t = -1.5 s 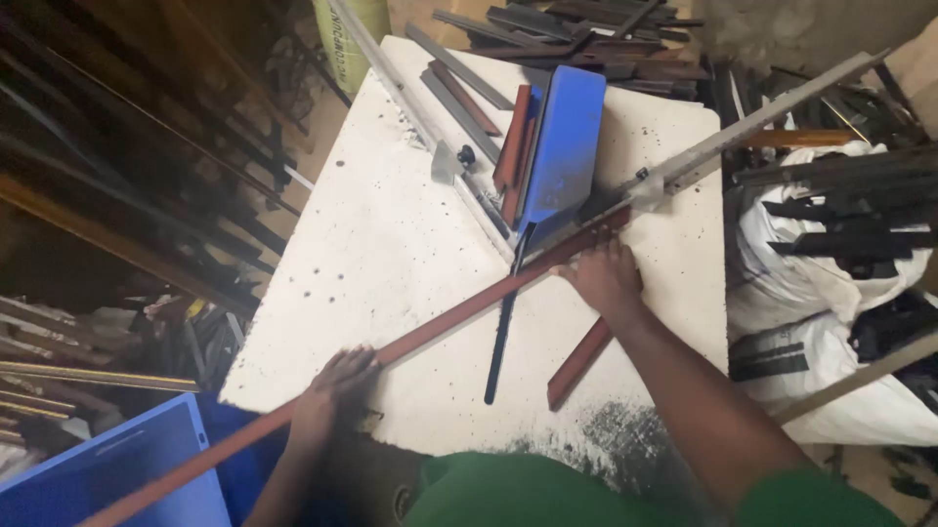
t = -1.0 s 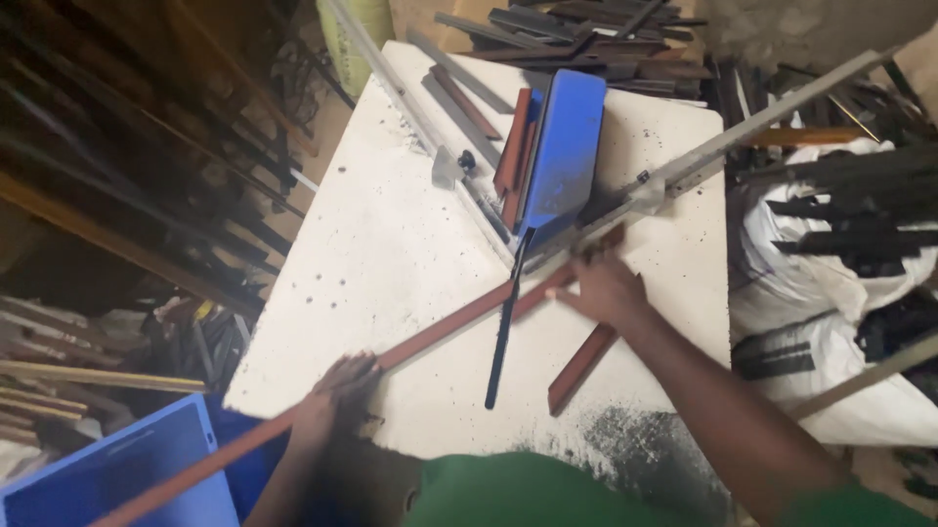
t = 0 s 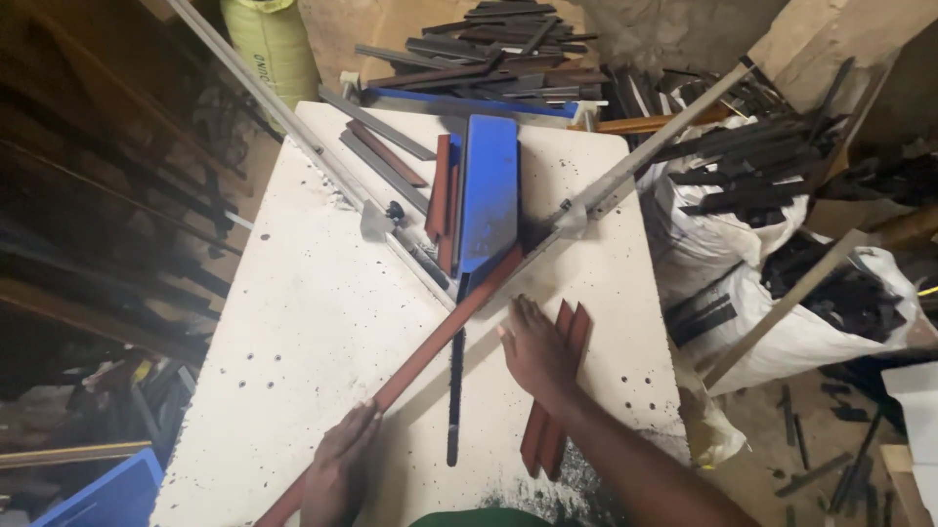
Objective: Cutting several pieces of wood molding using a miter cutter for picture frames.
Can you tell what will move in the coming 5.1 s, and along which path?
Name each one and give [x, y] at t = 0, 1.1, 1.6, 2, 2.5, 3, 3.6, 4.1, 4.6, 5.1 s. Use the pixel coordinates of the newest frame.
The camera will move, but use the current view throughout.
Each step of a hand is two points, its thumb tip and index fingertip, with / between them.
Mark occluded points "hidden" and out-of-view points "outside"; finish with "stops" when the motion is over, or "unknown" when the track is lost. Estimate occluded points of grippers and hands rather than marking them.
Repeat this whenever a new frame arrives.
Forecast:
long red-brown molding strip: [393, 389] [403, 381] [351, 424] [337, 435] [364, 435] [414, 372] [355, 418] [332, 438] [343, 460] [400, 393]
short red-brown molding piece: hidden hidden hidden hidden [552, 389] [560, 418] stops
short red-brown molding piece: hidden hidden hidden hidden hidden hidden hidden hidden [532, 413] [553, 416]
left hand: [352, 459]/[372, 422] [343, 446]/[354, 424] [345, 442]/[353, 428] [341, 450]/[348, 428] [387, 430]/[394, 414] [364, 438]/[377, 415] [330, 459]/[343, 428] [330, 458]/[341, 430] [385, 434]/[394, 424] [366, 440]/[374, 414]
right hand: [499, 333]/[513, 305] [508, 310]/[526, 281] [504, 303]/[523, 272] [506, 301]/[522, 276] [528, 406]/[530, 371] [507, 318]/[522, 284] [498, 306]/[525, 274] [496, 316]/[518, 282] [510, 407]/[520, 368] [518, 313]/[526, 281]

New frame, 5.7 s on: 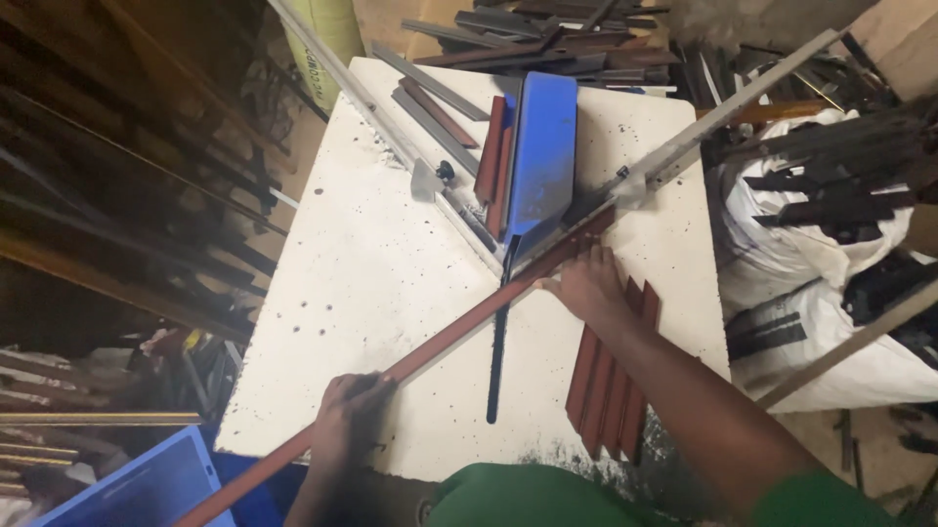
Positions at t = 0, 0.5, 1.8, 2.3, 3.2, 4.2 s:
long red-brown molding strip: [396, 373] [376, 386] [428, 361] [380, 388] [400, 402] [394, 374]
left hand: [377, 402]/[391, 376] [377, 398]/[389, 376] [377, 417]/[389, 384] [382, 397]/[396, 377] [459, 367]/[470, 354] [391, 391]/[407, 367]
right hand: [538, 285]/[576, 251] [539, 287]/[565, 248] [543, 297]/[577, 253] [544, 282]/[571, 255] [526, 363]/[546, 315] [546, 277]/[577, 257]

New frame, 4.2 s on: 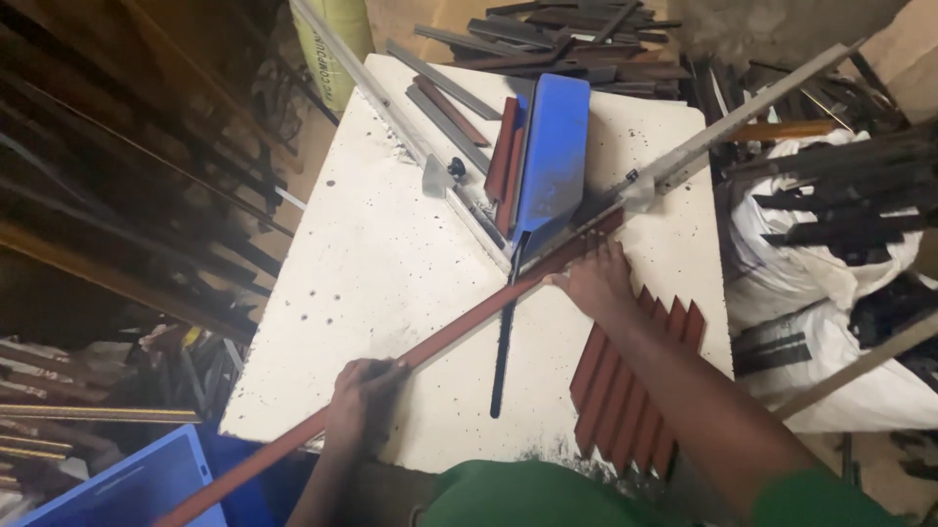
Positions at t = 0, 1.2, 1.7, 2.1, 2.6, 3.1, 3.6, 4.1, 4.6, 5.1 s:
long red-brown molding strip: [393, 369] [448, 357] [477, 319] [491, 303] [434, 348] [532, 306] [551, 274] [554, 264] [559, 292] [534, 293]
short red-brown molding piece: hidden hidden hidden hidden [563, 321] [572, 356] stops
left hand: [390, 386]/[406, 363] [469, 359]/[475, 345] [401, 384]/[414, 361] [405, 374]/[419, 352] [402, 383]/[413, 363] [479, 338]/[480, 324] [370, 363]/[366, 342] [352, 361]/[348, 338] [353, 364]/[351, 347] [423, 424]/[429, 411]
right hand: [546, 281]/[578, 262] [527, 330]/[552, 291] [546, 288]/[580, 258] [554, 279]/[575, 266] [544, 345]/[559, 298] [509, 348]/[531, 308] [548, 293]/[574, 260] [547, 285]/[575, 268] [573, 300]/[566, 276] [586, 328]/[586, 311]

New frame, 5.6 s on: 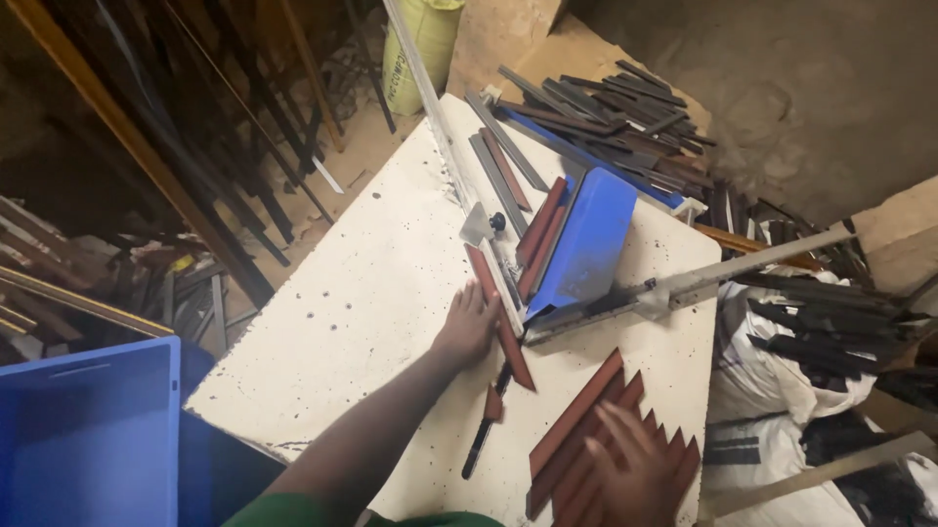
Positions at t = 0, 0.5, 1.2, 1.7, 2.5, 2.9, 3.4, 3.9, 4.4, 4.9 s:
long red-brown molding strip: [500, 316] [500, 301] [501, 300] [510, 300] [501, 293] [398, 352] [381, 365] stops
short red-brown molding piece: [575, 444] [575, 444] [575, 444] [575, 444] [575, 444] [575, 444] [575, 444] [575, 444] [575, 444] [581, 406]
short red-brown molding piece: [576, 411] [576, 411] [576, 411] [576, 411] [576, 402] [533, 344] [491, 323] [501, 296] [496, 277] [402, 369]
left hand: [494, 325]/[496, 291] [498, 318]/[490, 266] [487, 305]/[487, 267] [492, 309]/[490, 273] [490, 307]/[488, 266] [426, 363]/[424, 334] [480, 328]/[483, 296] [497, 316]/[487, 259] [500, 297]/[491, 248] [408, 388]/[415, 351]
right hand: [590, 442]/[602, 410] [610, 476]/[618, 437] [626, 477]/[634, 441] [632, 480]/[636, 444] [623, 358]/[604, 337] [581, 389]/[590, 371] [608, 439]/[612, 422] [637, 459]/[638, 438] [620, 410]/[616, 386] [627, 391]/[615, 370]

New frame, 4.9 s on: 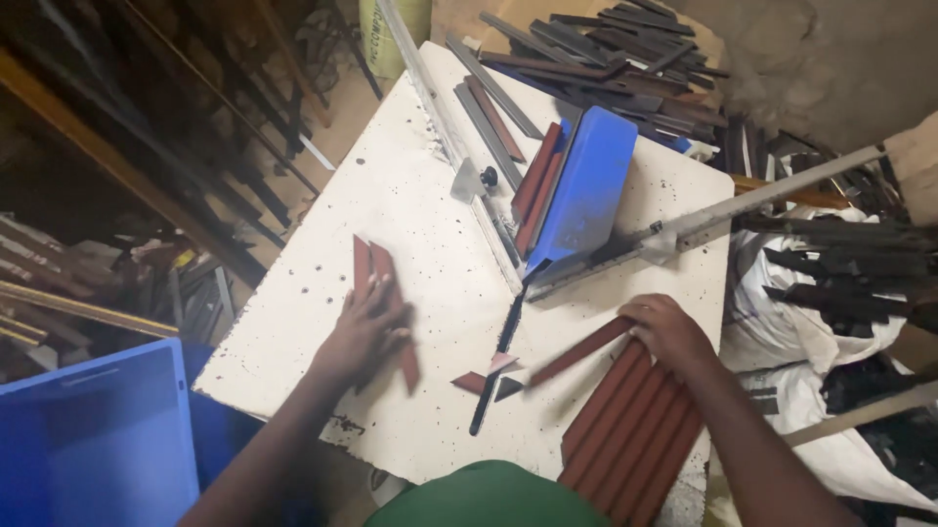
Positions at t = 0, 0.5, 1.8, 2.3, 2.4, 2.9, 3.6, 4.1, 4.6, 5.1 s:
short red-brown molding piece: [602, 420] [602, 420] [602, 420] [602, 420] [602, 420] [602, 420] [602, 420] [602, 420] [596, 437] [605, 461]
short red-brown molding piece: [602, 394] [602, 394] [602, 394] [604, 399] [600, 395] [502, 332] [499, 268] [496, 247] [459, 273] [354, 384]
short red-brown molding piece: [583, 348] [485, 282] [501, 233] [462, 273] [424, 323] [332, 354] stops
short red-brown molding piece: [394, 315] [315, 349] stops
left hand: [413, 340]/[417, 304] [484, 305]/[474, 265] [501, 260]/[493, 209] [485, 299]/[477, 258] [455, 357]/[452, 307] [464, 341]/[461, 310] [483, 258]/[493, 231] [500, 262]/[488, 207] [480, 291]/[471, 247] [387, 379]/[394, 345]
right hand: [633, 335]/[622, 315] [559, 360]/[565, 333] [663, 414]/[666, 389] [648, 349]/[630, 328] [649, 349]/[631, 330] [555, 368]/[564, 343] [632, 459]/[645, 426] [667, 435]/[677, 406] [635, 363]/[623, 359] [662, 405]/[649, 389]

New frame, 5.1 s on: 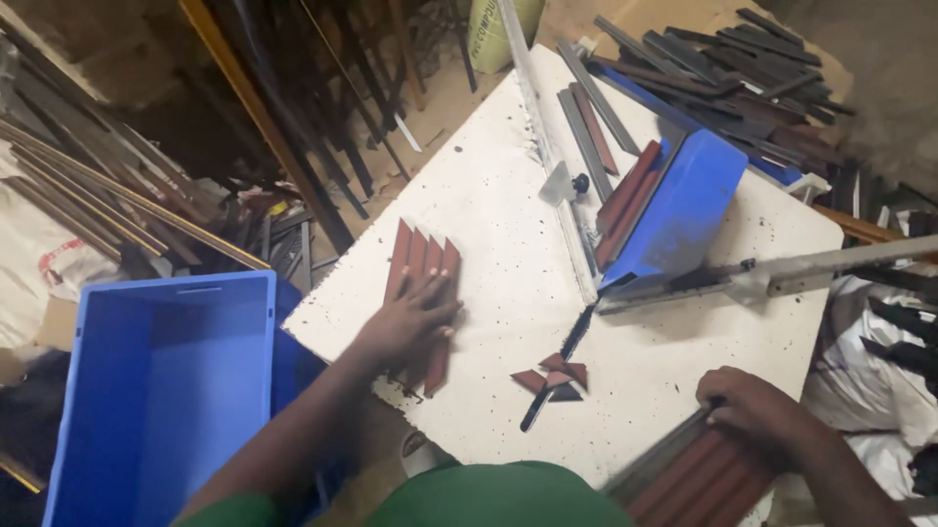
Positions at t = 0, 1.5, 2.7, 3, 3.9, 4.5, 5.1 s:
short red-brown molding piece: [696, 489] [696, 489] [696, 489] [696, 489] [696, 489] [684, 449] [556, 281]
short red-brown molding piece: [673, 477] [673, 477] [609, 315] [568, 288] [573, 249] [531, 256] [457, 293]
short red-brown molding piece: [657, 458] [572, 239] [464, 273] stops
short red-brown molding piece: [443, 318] [450, 281] stops
left hand: [452, 335]/[462, 306] [568, 259]/[568, 207] [525, 319]/[529, 280] [558, 296]/[555, 263] [569, 264]/[568, 202] [544, 281]/[545, 242] [555, 325]/[548, 275]
right hand: [717, 427]/[705, 408] [738, 474]/[743, 454] [650, 371]/[658, 355] [639, 374]/[644, 360] [749, 456]/[754, 439] [735, 440]/[720, 415] [631, 372]/[643, 351]

